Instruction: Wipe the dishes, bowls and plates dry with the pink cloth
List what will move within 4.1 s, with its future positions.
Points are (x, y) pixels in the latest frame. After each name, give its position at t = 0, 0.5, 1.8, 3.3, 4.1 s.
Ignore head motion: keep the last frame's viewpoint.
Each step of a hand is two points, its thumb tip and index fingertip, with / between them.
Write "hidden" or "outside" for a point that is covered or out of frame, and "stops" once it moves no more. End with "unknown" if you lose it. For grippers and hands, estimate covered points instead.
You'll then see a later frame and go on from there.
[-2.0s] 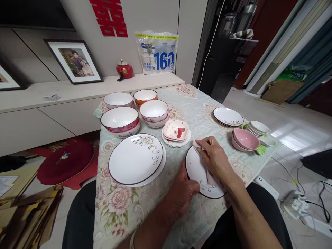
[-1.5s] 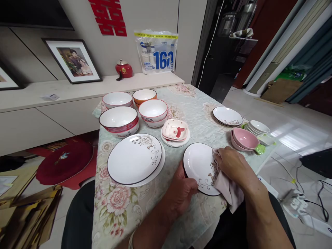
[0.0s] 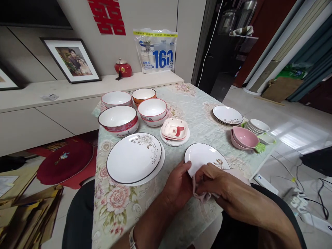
pink cloth: (203, 190) (224, 189) (229, 205) (229, 183) (227, 174)
left hand: (194, 161)/(201, 155) (195, 165)/(195, 156) (198, 182)/(199, 157) (199, 183)/(198, 156) (192, 168)/(191, 155)
right hand: (222, 196)/(199, 202) (243, 195)/(222, 202) (215, 170)/(209, 170) (214, 160)/(205, 158) (218, 147)/(213, 142)

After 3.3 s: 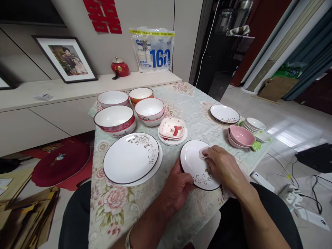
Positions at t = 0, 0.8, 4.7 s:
pink cloth: (226, 181) (223, 172) (209, 162)
dark-rimmed floral plate: (201, 165) (200, 170) (224, 113)
left hand: (195, 182)/(195, 155) (189, 167)/(188, 155) (198, 170)/(196, 161)
right hand: (212, 159)/(203, 157) (215, 146)/(210, 141) (226, 108)/(226, 109)

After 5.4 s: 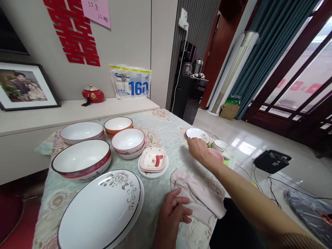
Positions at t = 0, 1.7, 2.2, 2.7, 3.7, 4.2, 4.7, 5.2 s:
pink cloth: (197, 196) (197, 196) (197, 196) (204, 201) (215, 207) (198, 193) (175, 201) (169, 196)
dark-rimmed floral plate: (100, 211) (106, 213) (119, 222) (182, 207) (180, 199) (184, 203) stops
right hand: (183, 148)/(183, 146) (133, 197)/(140, 199) (150, 195)/(158, 194) (199, 196)/(199, 200) (195, 182)/(193, 184) (194, 176)/(191, 178) (180, 196)/(169, 192) (180, 193)/(166, 182)

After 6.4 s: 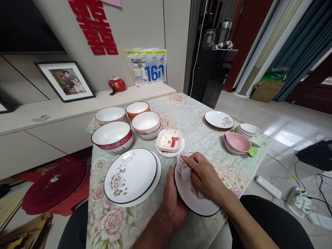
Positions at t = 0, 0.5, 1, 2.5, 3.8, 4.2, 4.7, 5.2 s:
pink cloth: (186, 173) (188, 173) (190, 167) (214, 214) (203, 167) (204, 168) (204, 168) (207, 165)
left hand: (176, 165)/(193, 161) (178, 165)/(192, 161) (177, 165)/(192, 162) (177, 165)/(192, 163) (176, 166)/(189, 163) (179, 167)/(192, 164) (179, 167)/(193, 164) (184, 172)/(187, 162)
right hand: (195, 171)/(180, 158) (197, 171)/(182, 161) (200, 170)/(192, 165) (219, 198)/(205, 200) (207, 159)/(201, 160) (208, 159)/(202, 159) (207, 159)/(202, 160) (209, 155)/(203, 152)

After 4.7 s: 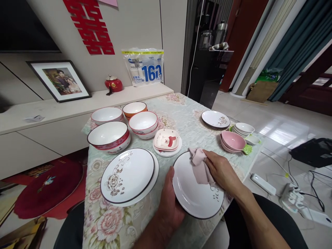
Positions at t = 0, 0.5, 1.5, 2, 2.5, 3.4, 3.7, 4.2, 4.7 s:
pink cloth: (200, 166) (203, 164) (204, 164) (204, 169) (203, 164) (205, 159) (188, 158) (187, 188) (188, 164)
dark-rimmed floral plate: (198, 185) (196, 179) (198, 179) (193, 177) (199, 185) (194, 179) stops
left hand: (176, 166)/(190, 162) (181, 170)/(184, 161) (184, 172)/(191, 166) (179, 168)/(185, 163) (185, 174)/(192, 168) (183, 172)/(186, 166) (181, 168)/(187, 163) (175, 164)/(193, 166) (175, 166)/(186, 162)
right hand: (204, 157)/(199, 158) (205, 154)/(200, 150) (205, 155)/(202, 156) (203, 158)/(207, 166) (203, 155)/(204, 161) (212, 156)/(203, 151) (188, 169)/(184, 158) (192, 190)/(185, 183) (194, 161)/(186, 156)

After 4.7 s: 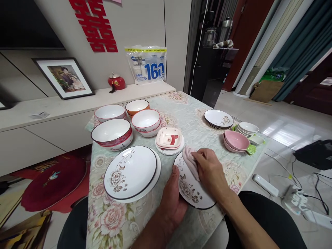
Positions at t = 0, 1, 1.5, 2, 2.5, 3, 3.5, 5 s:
pink cloth: (190, 163) (184, 177) (215, 183) (180, 179) (201, 167) (192, 194) (206, 160) hidden
left hand: (178, 164)/(188, 160) (175, 164)/(189, 161) (175, 164)/(187, 162) (175, 164)/(188, 161) (174, 164)/(187, 161) (173, 164)/(190, 160) (174, 164)/(184, 160) (191, 171)/(194, 165)
right hand: (197, 159)/(189, 155) (185, 176)/(180, 170) (211, 163)/(211, 165) (185, 180)/(178, 179) (206, 168)/(202, 168) (200, 190)/(190, 196) (208, 156)/(207, 160) unknown

